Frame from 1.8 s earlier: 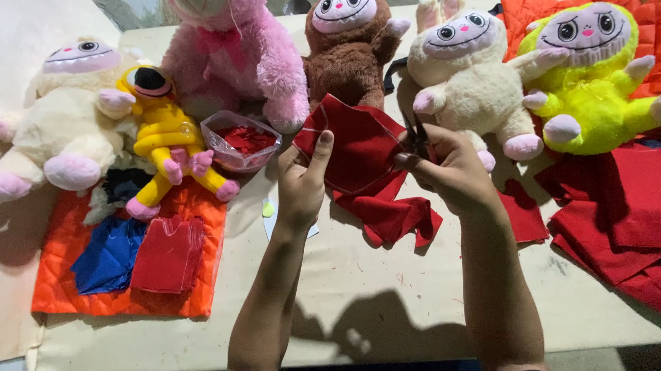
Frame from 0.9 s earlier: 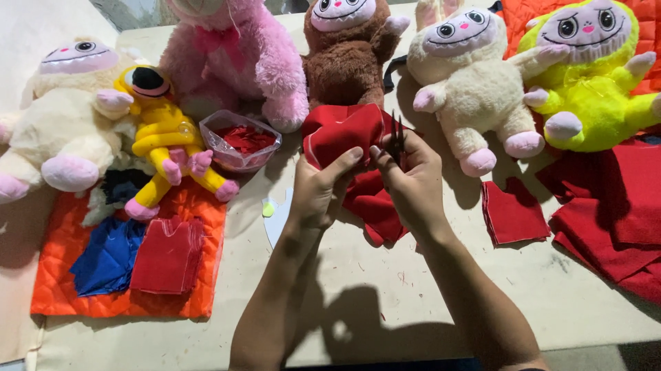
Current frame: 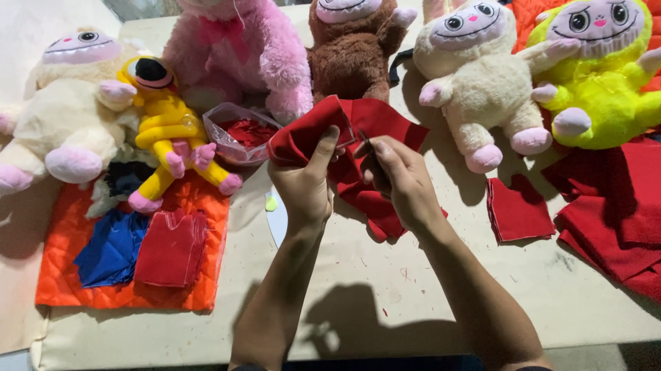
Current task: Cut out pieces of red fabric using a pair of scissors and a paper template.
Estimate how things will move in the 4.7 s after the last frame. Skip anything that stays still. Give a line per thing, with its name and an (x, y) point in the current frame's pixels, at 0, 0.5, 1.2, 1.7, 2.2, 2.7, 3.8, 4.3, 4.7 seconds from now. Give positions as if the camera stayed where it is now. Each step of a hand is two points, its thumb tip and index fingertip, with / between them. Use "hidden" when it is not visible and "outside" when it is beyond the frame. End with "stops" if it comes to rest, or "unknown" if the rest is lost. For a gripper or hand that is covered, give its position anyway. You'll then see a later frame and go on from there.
small black scissors: (372, 155) (368, 153) (370, 152) (374, 150) (372, 149) (383, 148) stops
chalk-outlined red fabric piece: (312, 134) (320, 136) (316, 134) (324, 135) (316, 133) (307, 134) (334, 135) stops
left hand: (334, 128)/(322, 123) (362, 144)/(337, 128) (352, 137)/(328, 120) (364, 144)/(337, 122) (347, 138)/(323, 119) (343, 131)/(312, 121) (368, 149)/(342, 128) (377, 153)/(350, 128) (374, 153)/(349, 126)
right hand: (381, 142)/(357, 152) (379, 144)/(362, 167) (378, 143)/(364, 169) (384, 140)/(369, 167) (384, 140)/(361, 161) (393, 136)/(375, 166) (393, 134)/(384, 174) (394, 134)/(377, 167) (396, 134)/(379, 168)

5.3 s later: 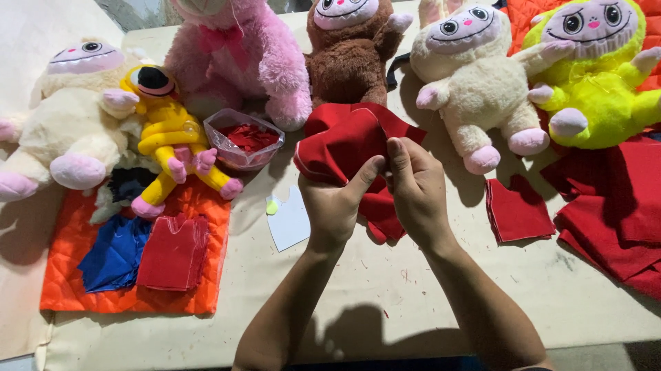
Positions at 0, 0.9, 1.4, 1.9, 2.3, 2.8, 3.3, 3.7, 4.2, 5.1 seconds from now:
small black scissors: (388, 155) (390, 177) (429, 152) (403, 170) (414, 138) (402, 136) (394, 134) (385, 152) (419, 129) (411, 140)
chalk-outlined red fabric piece: (340, 144) (336, 141) (348, 168) (357, 168) (351, 220) (323, 193) (290, 160) (347, 181) (363, 156) (370, 187)
left hand: (377, 162)/(353, 134) (362, 167)/(339, 145) (328, 186)/(338, 172) (345, 166)/(360, 153) (377, 168)/(382, 165) (327, 141)/(330, 141) (273, 124)/(273, 119) (337, 139)/(347, 129) (354, 156)/(357, 155) (333, 143)/(360, 160)
right hand: (397, 138)/(380, 172) (400, 192)/(397, 180) (417, 169)/(417, 162) (401, 178)/(406, 177) (398, 158)/(398, 155) (384, 151)/(386, 150) (380, 146)/(377, 153) (363, 170)/(370, 172) (388, 139)/(397, 148) (382, 157)/(387, 152)

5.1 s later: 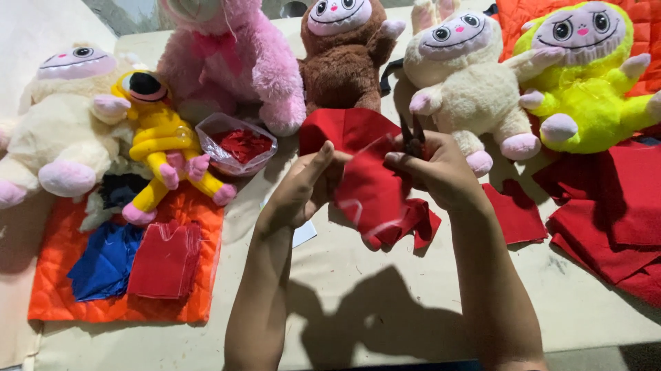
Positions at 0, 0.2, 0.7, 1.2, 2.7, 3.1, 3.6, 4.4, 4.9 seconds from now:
small black scissors: (413, 139) (408, 141) (390, 148) (400, 132) (361, 157) (361, 157) (361, 156) (411, 131) (406, 153)
chalk-outlined red fabric piece: (372, 185) (380, 191) (331, 127) (341, 143) (331, 132) (334, 132) (327, 131) (366, 138) (350, 139)
left hand: (335, 141)/(362, 159) (377, 195)/(382, 194) (334, 149)/(331, 132) (365, 153)/(360, 139) (357, 155)/(347, 132) (358, 155)/(351, 132) (359, 150)/(350, 127) (361, 148)/(339, 105) (346, 143)/(337, 120)
right hand: (384, 156)/(389, 151) (385, 157)/(388, 154) (393, 135)/(380, 154) (381, 141)/(384, 149) (366, 151)/(353, 160) (366, 150)/(353, 161) (367, 151)/(355, 163) (386, 134)/(391, 147) (409, 129)/(397, 166)

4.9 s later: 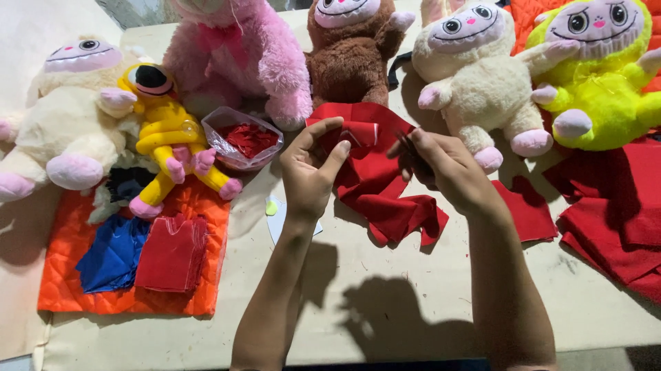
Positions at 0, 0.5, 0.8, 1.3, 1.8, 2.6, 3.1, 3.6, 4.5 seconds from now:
small black scissors: (410, 151) (373, 157) (371, 154) (371, 154) (371, 154) (371, 156) (370, 163) (370, 170) (367, 188)
chalk-outlined red fabric piece: (353, 137) (355, 138) (356, 138) (355, 137) (360, 139) (368, 145) (374, 153) (380, 158) (392, 174)
left hand: (349, 141)/(340, 118) (357, 144)/(345, 120) (360, 146)/(346, 119) (358, 145)/(341, 117) (361, 148)/(344, 114) (368, 157)/(354, 117) (367, 171)/(359, 126) (368, 180)/(364, 133) (366, 211)/(375, 162)
right hand: (413, 127)/(401, 165) (377, 151)/(375, 178) (373, 147)/(372, 180) (376, 145)/(376, 180) (374, 146)/(377, 181) (368, 142)/(373, 183) (375, 154)/(382, 192) (370, 154)/(374, 192) (374, 186)/(374, 199)

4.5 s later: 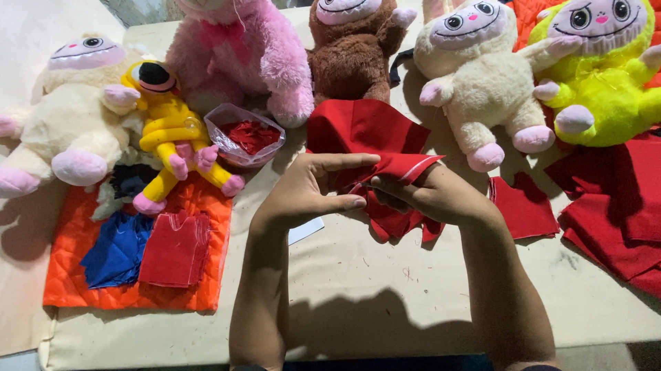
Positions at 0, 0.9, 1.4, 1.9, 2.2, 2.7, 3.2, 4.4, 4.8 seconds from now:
small black scissors: (368, 185) (385, 166) (396, 155) (425, 142) (428, 138) (434, 134) (438, 130) (466, 110) (432, 121)
chalk-outlined red fabric piece: (393, 171) (392, 173) (394, 208) (405, 176) (399, 165) (379, 139) (372, 144) (392, 144) (380, 124)
left hand: (367, 207)/(375, 159) (367, 206)/(373, 150) (379, 223)/(398, 181) (286, 148)/(289, 137) (293, 134)/(273, 115) (377, 158)/(372, 144) (358, 151)/(352, 144) (382, 176)/(383, 130) (380, 171)/(382, 121)
right hand: (375, 183)/(374, 196) (385, 193)/(388, 206) (403, 164)/(378, 153) (404, 164)/(406, 157) (409, 159)/(414, 157) (408, 157)/(412, 144) (413, 151)/(411, 140) (424, 119)/(426, 117) (433, 112)/(411, 118)

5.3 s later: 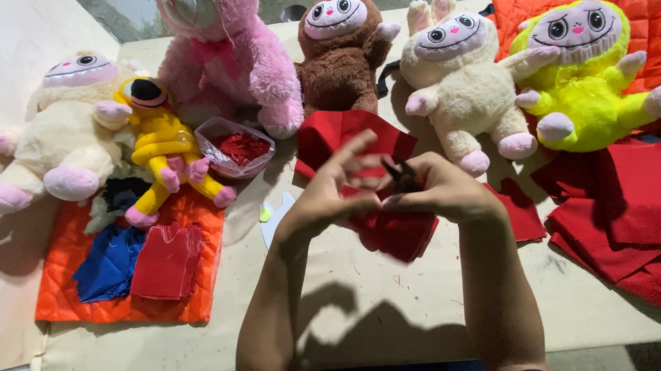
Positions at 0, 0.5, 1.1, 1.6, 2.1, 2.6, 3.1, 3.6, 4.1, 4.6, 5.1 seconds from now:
small black scissors: (401, 176) (397, 154) (398, 134) (379, 158) (369, 157) (362, 159) (362, 158) (379, 151) (407, 132) (416, 133) (383, 155)
chalk-outlined red fabric piece: (398, 222) (356, 168) (331, 155) (318, 143) (311, 142) (310, 142) (312, 142) (318, 141) (353, 151) (386, 192) (317, 138)
left hand: (380, 206)/(369, 132) (338, 144)/(348, 142) (341, 159)/(337, 150) (335, 156)/(325, 137) (341, 149)/(322, 128) (349, 151)/(326, 132) (352, 153)/(329, 136) (343, 154)/(328, 145) (302, 130)/(363, 138) (396, 220)/(401, 210) (363, 162)/(347, 146)
right hand: (378, 207)/(379, 198) (369, 169)/(369, 164) (386, 139)/(375, 143) (387, 138)/(375, 175) (372, 149)/(368, 176) (368, 153)/(366, 182) (368, 151)/(364, 180) (385, 137)/(371, 159) (379, 143)/(385, 138) (390, 147)/(391, 150) (388, 142)/(371, 158)

